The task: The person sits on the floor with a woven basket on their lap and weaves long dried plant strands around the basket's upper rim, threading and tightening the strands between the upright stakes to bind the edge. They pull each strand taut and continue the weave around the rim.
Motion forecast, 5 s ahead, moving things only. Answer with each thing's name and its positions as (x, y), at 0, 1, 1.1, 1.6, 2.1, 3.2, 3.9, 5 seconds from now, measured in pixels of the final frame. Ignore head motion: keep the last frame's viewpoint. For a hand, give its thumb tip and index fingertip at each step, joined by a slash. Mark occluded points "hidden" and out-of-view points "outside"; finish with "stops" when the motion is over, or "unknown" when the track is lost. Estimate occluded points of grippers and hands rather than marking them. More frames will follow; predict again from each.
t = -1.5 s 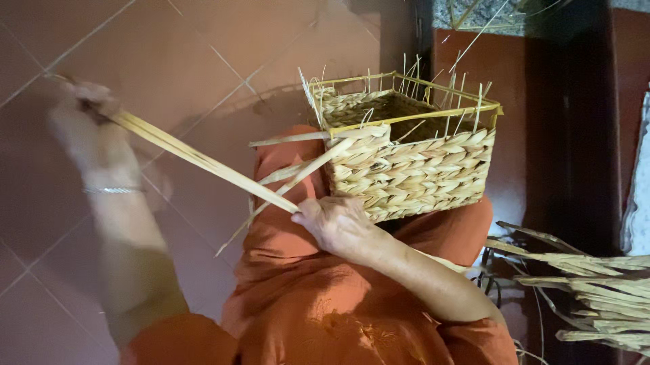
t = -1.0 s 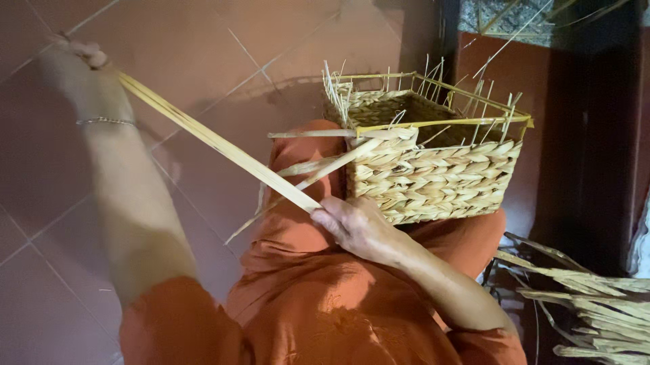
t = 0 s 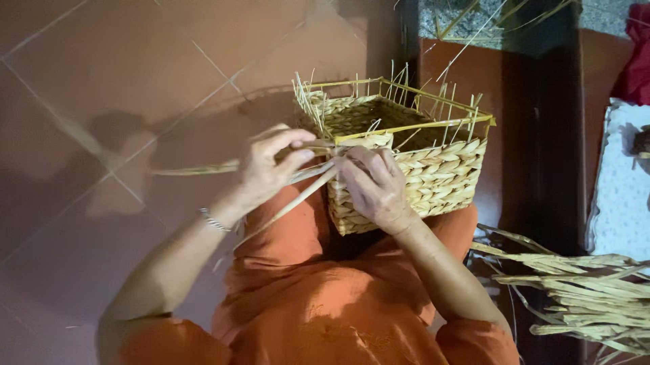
woven rectangular basket: (398, 157) (400, 157) (399, 156) (399, 156) (401, 152) (429, 184) (442, 211) (451, 211)
long flat dried plant strand: (232, 166) (218, 170) (218, 169) (213, 172) (254, 132) (367, 154) (376, 195) (401, 288)
left hand: (309, 149)/(310, 141) (330, 175)/(318, 173) (321, 176)/(316, 168) (304, 147)/(317, 138) (329, 165)/(332, 153) (387, 141)/(381, 91) (383, 172)/(381, 129) (552, 318)/(557, 314)
right hand: (347, 170)/(343, 158) (345, 144)/(335, 123) (347, 150)/(338, 126) (331, 148)/(338, 133) (426, 120)/(424, 117) (580, 257)/(587, 243) (571, 292)/(582, 290) (568, 287)/(573, 286)

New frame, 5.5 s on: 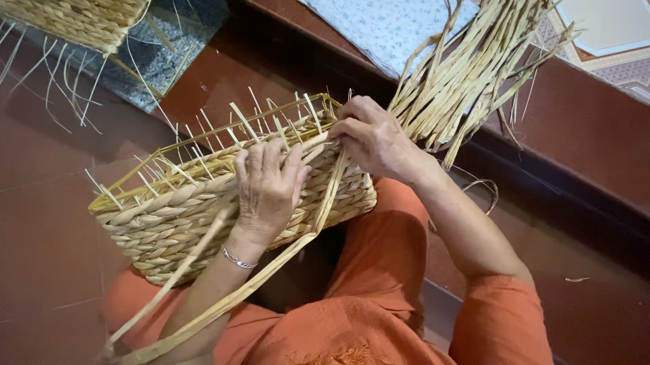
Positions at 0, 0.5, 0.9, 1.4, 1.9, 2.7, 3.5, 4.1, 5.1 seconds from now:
long flat dried plant strand: (259, 280) (257, 287) (264, 304) (214, 218) (239, 229) (203, 242) (207, 230) (200, 232) (245, 244)
left hand: (308, 170)/(297, 144) (310, 176)/(305, 182) (320, 205)/(335, 190) (301, 162)/(297, 134) (314, 151)/(318, 142) (274, 176)/(269, 169) (289, 171)/(287, 167) (290, 144)/(283, 124) (258, 153)/(260, 146)
right hand: (344, 140)/(335, 131) (336, 123)/(345, 124) (329, 126)/(325, 123) (333, 135)/(325, 123) (330, 128)/(327, 120) (323, 127)/(330, 130) (323, 155)/(309, 137) (315, 135)/(311, 124) (300, 145)/(302, 140)

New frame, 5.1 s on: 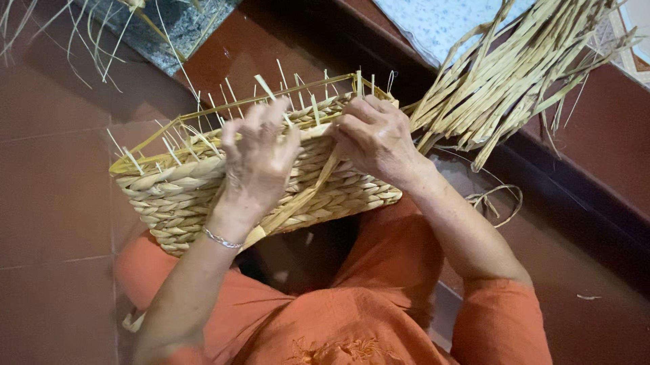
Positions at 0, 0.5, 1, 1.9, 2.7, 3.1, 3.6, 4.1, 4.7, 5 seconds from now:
long flat dried plant strand: (266, 228) (276, 217) (268, 221) (212, 194) (213, 170) (214, 174) (216, 179) (207, 172) stops
left hand: (290, 136)/(295, 130) (289, 162)/(285, 155) (263, 165)/(254, 162) (275, 163)/(280, 178) (318, 156)/(319, 156) (267, 153)/(250, 128) (252, 168)/(251, 166) (198, 175)/(186, 176) (193, 172)/(178, 177) (190, 177)/(177, 180)
right hand: (336, 133)/(339, 128) (338, 114)/(344, 111) (331, 123)/(325, 118) (333, 131)/(333, 121) (327, 119)/(330, 114) (330, 140)/(325, 129) (352, 107)/(361, 91) (383, 114)/(376, 109) (370, 115)/(374, 122) (387, 114)/(376, 89)

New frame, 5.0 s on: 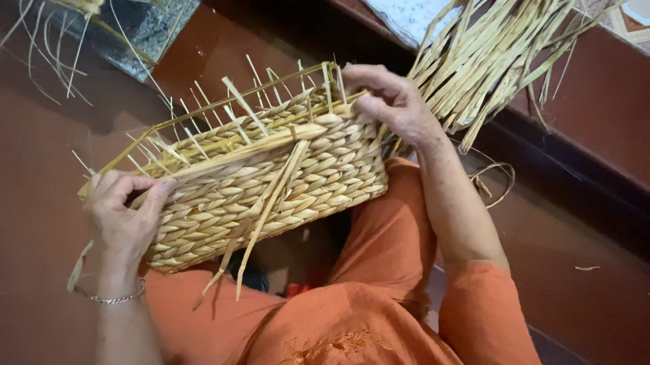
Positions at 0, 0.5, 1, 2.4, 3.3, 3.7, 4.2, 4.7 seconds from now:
woven rectangular basket: (240, 170) (235, 171) (217, 173) (216, 166) (224, 177) (228, 171) (227, 174) (217, 169)
long flat dried plant strand: (185, 175) (169, 176) (151, 178) (194, 231) (228, 240) stops
long dried plant strand: hidden hidden hidden hidden hidden hidden (423, 42) (307, 95)
left hand: (168, 186)/(155, 191) (167, 186)/(146, 175) (262, 180)/(256, 177) (251, 148)/(239, 123) (206, 173)/(200, 175) (208, 175)/(199, 176) (240, 189)/(231, 179) (270, 174)/(279, 143)
right hand: (363, 101)/(349, 75) (355, 101)/(371, 64) (308, 154)/(273, 129) (276, 138)/(268, 127) (349, 90)/(344, 91) (377, 121)/(371, 115) (458, 8)/(458, 17) (383, 116)/(383, 119)

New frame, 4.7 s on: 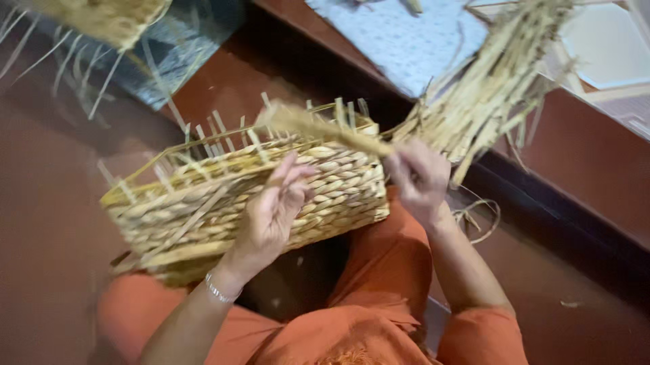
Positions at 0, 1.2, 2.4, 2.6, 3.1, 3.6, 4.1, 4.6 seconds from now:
long flat dried plant strand: (203, 248) (203, 248) (244, 231) (251, 231) (264, 220) (153, 197) (161, 176) (146, 174)
long dried plant strand: (330, 130) (302, 144) (185, 211) (185, 211) (185, 211) (192, 200) (175, 212) (194, 234)
left hand: (296, 195)/(303, 169) outside (288, 162)/(283, 159) (290, 153)/(288, 155) (272, 231)/(258, 212) (165, 198)/(137, 200) (264, 142)/(253, 140) (278, 188)/(278, 185)
right hand: (393, 152)/(392, 154) (311, 160)/(307, 137) (302, 173)/(301, 167) (305, 163)/(303, 161) (291, 137)/(279, 122) (282, 161)/(273, 147) (292, 147)/(282, 142) (273, 149)/(268, 147)

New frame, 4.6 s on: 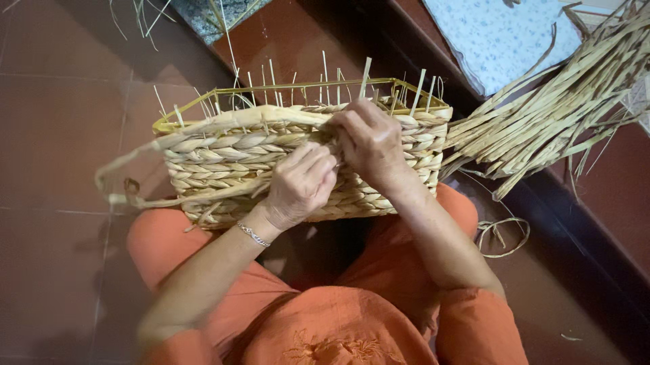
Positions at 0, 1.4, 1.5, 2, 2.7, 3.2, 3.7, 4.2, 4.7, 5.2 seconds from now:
long flat dried plant strand: (218, 122) (220, 154) (223, 154) (223, 157) (228, 176) stops
long dried plant strand: (234, 191) (253, 187) (245, 190) (194, 193) (322, 117) (315, 120) (336, 113) (370, 118) (377, 116) (336, 133)
left hand: (330, 165)/(331, 162) (257, 191)/(254, 175) (251, 199)/(249, 178) (145, 219)/(146, 205) (313, 154)/(328, 143) (312, 152)/(318, 137) (304, 172)/(318, 154) (292, 110)/(305, 102) (311, 155)/(327, 154) (305, 127)/(297, 131)
right hand: (336, 123)/(333, 119) (339, 123)/(333, 118) (339, 126)/(333, 120) (341, 156)/(319, 136) (332, 160)/(333, 149) (335, 181)/(333, 169) (335, 189)/(330, 169) (335, 187)/(332, 174) (330, 190)/(333, 177) (354, 179)/(355, 153)

